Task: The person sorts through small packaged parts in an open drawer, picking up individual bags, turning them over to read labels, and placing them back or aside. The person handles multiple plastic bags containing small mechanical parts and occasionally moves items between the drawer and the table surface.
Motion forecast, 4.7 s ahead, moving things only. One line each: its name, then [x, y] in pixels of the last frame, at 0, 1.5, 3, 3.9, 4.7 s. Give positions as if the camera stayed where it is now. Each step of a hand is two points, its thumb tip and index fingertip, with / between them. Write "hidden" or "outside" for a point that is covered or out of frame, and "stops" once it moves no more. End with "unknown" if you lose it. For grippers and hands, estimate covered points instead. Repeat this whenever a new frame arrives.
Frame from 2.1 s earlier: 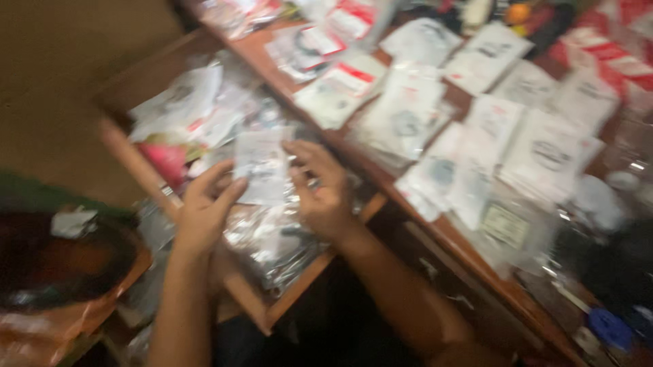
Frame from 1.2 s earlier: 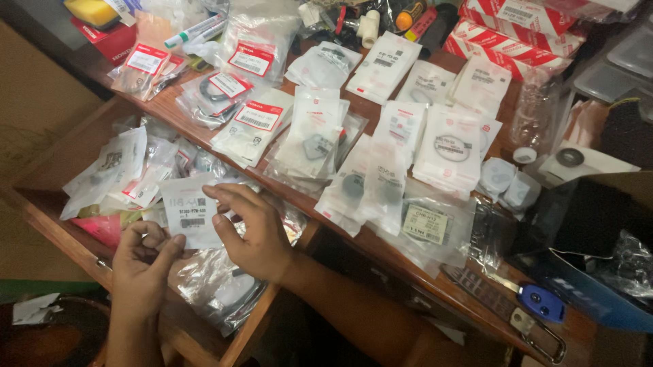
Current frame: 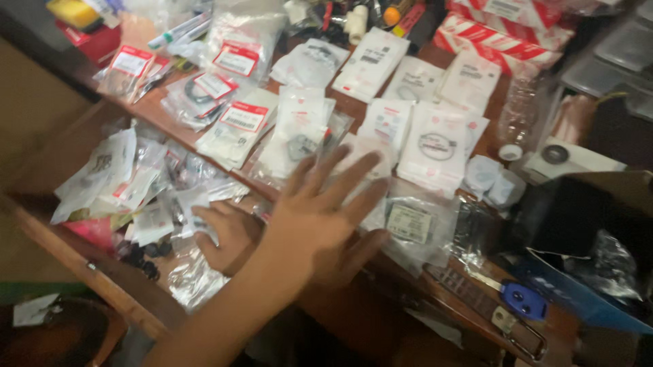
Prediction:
small white packet with barcode and handwriting: [197, 209] [196, 196] [188, 182] [188, 192] [195, 194]
white barcode packet with small ring: [388, 122] [390, 120] [269, 92] [366, 65] [382, 120]
left hand: [374, 230]/[378, 184] [382, 154]/[367, 137] [249, 66]/[280, 96] [368, 86]/[378, 86] [358, 118]/[358, 113]
right hand: [196, 237]/[193, 210] [195, 221]/[191, 187] [197, 233]/[200, 205] [189, 238]/[180, 210] [191, 224]/[193, 188]

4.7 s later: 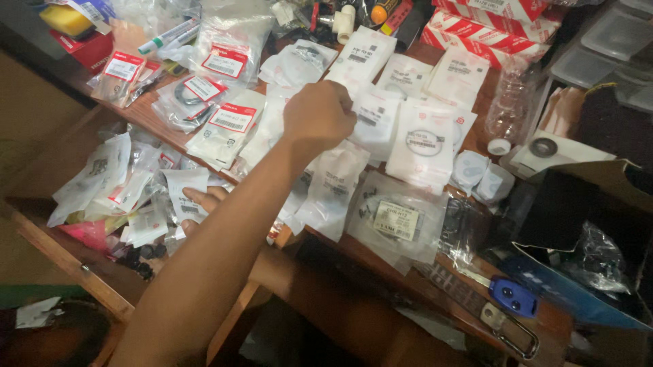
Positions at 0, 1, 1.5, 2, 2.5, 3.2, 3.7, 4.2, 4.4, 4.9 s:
small white packet with barcode and handwriting: [188, 196] [211, 194] [356, 108] [374, 121] [373, 127] stops
white barcode packet with small ring: [371, 118] [357, 127] hidden hidden hidden hidden hidden hidden hidden hidden
clear zip bag with red stripe: hidden hidden hidden hidden [201, 225] [208, 226] [210, 217] [153, 226] [151, 223] [151, 235]
narrow translucent whitish packet: hidden hidden hidden hidden [213, 186] [213, 186] [213, 186] [213, 186] [213, 186] [223, 175]
left hand: [349, 117]/[348, 111] [203, 221]/[200, 212] [344, 102]/[338, 97] [352, 117]/[347, 123] [342, 146]/[329, 129] [197, 257]/[188, 229] [197, 248]/[189, 226] [140, 246]/[132, 237] [147, 242]/[126, 236] [129, 248]/[105, 236]
right hand: [185, 226]/[186, 190] [217, 210]/[207, 186] [200, 248]/[199, 224] [187, 266]/[185, 245] [197, 263]/[195, 247] [228, 265]/[225, 261] [229, 239]/[217, 225] [233, 285]/[227, 275] [233, 279]/[221, 269] [251, 179]/[248, 168]

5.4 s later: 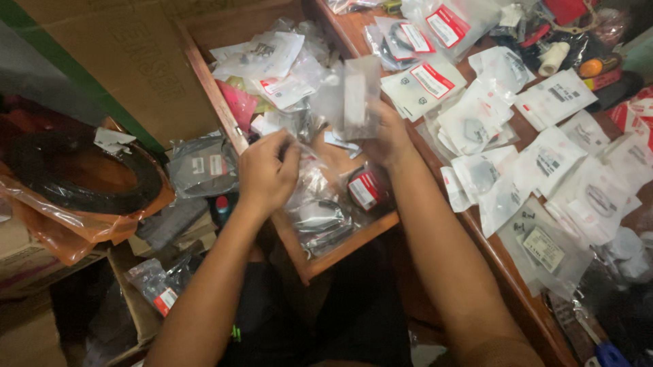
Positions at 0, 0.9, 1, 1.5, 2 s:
narrow translucent whitish packet: [360, 97] [292, 100] [296, 103] [287, 106] [292, 112]
left hand: [296, 145]/[292, 145] [287, 129]/[269, 99] [289, 134]/[279, 105] [276, 122]/[276, 107] [302, 133]/[296, 115]
right hand: [367, 103]/[350, 97] [351, 108]/[346, 105] [359, 107]/[353, 103] [354, 111]/[350, 103] [340, 118]/[343, 103]

